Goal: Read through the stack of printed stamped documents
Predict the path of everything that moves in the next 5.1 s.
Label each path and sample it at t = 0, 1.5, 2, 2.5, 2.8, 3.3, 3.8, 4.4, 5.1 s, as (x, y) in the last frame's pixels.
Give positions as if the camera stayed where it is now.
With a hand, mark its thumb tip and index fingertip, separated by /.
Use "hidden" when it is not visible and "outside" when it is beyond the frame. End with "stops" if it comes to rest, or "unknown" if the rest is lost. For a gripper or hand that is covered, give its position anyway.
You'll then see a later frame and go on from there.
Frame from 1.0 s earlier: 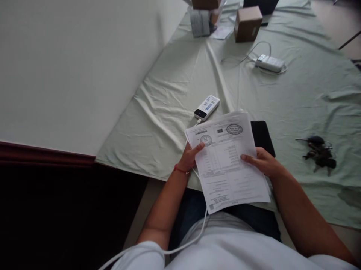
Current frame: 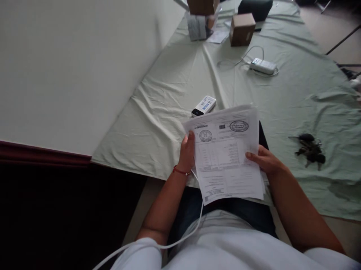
stack of printed stamped documents: (227, 154) (243, 131) (241, 136) (234, 138) (231, 137) (203, 117) (206, 123) (209, 143) (214, 151)
right hand: (244, 154)/(237, 152) (261, 136)/(260, 122) (259, 141)/(259, 130) unknown

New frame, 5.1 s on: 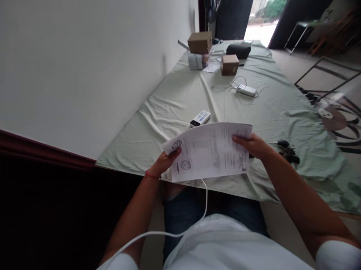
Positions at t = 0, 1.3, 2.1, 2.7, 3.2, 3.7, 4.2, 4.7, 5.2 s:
stack of printed stamped documents: (209, 151) (220, 138) (213, 138) (214, 146) (215, 142) (230, 134) (221, 137) (218, 121) (219, 125)
left hand: (181, 149)/(183, 145) (206, 143)/(204, 134) (198, 140)/(202, 138) (196, 145)/(201, 143) (194, 148)/(199, 150) (183, 133)/(172, 123) (206, 129)/(198, 144) (197, 127)/(200, 125) (198, 128)/(198, 134)
right hand: (233, 139)/(231, 142) (233, 141)/(231, 136) (239, 148)/(231, 147) (242, 164)/(237, 162) (243, 159)/(241, 157) (254, 115)/(254, 119) (230, 106)/(224, 107) (239, 139)/(232, 133) (229, 143)/(228, 142)

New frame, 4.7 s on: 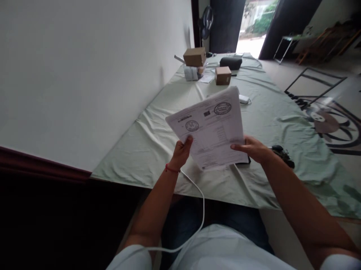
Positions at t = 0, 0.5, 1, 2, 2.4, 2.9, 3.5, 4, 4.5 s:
stack of printed stamped documents: (212, 130) (213, 133) (226, 169) (237, 192) (238, 190) (234, 188) (233, 191) (231, 200) (207, 183)
left hand: (191, 136)/(195, 134) (193, 137)/(194, 142) (203, 152)/(205, 157) (210, 167)/(209, 174) (207, 168)/(208, 173) (206, 168)/(207, 171) (206, 168)/(206, 172) (202, 171)/(201, 178) (181, 167)/(180, 174)
right hand: (232, 147)/(226, 140) (224, 150)/(223, 149) (238, 166)/(235, 172) (247, 184)/(245, 193) (247, 183)/(245, 191) (249, 162)/(246, 158) (216, 157)/(204, 152) (231, 156)/(226, 147) unknown

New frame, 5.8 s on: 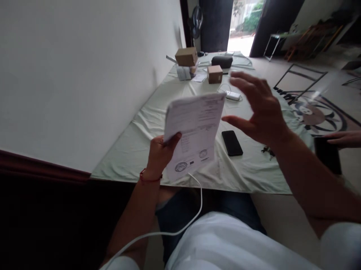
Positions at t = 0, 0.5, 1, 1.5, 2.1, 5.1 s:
stack of printed stamped documents: hidden (213, 145) (213, 143) (211, 147) (215, 141) (204, 125)
right hand: (222, 120)/(224, 94) (222, 148)/(220, 143) (225, 141)/(222, 143) (222, 144)/(220, 146) (230, 138)/(226, 137) (219, 133)/(216, 136)

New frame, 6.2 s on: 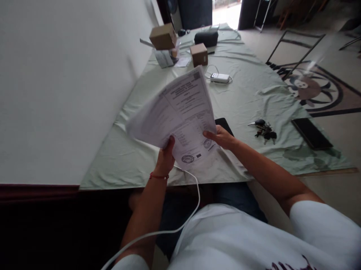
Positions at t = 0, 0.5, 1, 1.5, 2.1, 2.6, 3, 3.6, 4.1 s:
stack of printed stamped documents: (180, 119) (190, 128) (199, 145) (201, 147) (205, 151) (198, 148) (196, 147) (194, 147) (193, 146)
right hand: (203, 133)/(199, 135) (205, 137)/(203, 140) (216, 135)/(216, 137) (219, 132)/(219, 135) (224, 128)/(227, 128) (228, 143)/(225, 143) (226, 131)/(224, 133) (215, 137)/(227, 124) (222, 134)/(232, 126)

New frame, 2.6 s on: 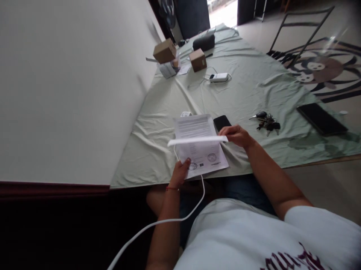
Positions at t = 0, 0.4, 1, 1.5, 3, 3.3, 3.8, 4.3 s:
right hand: (224, 137)/(223, 138) (224, 127)/(222, 128) (217, 134)/(227, 120) (224, 130)/(233, 121) (218, 131)/(221, 132) (218, 131)/(222, 131) (228, 150)/(225, 151) (219, 129)/(223, 129)

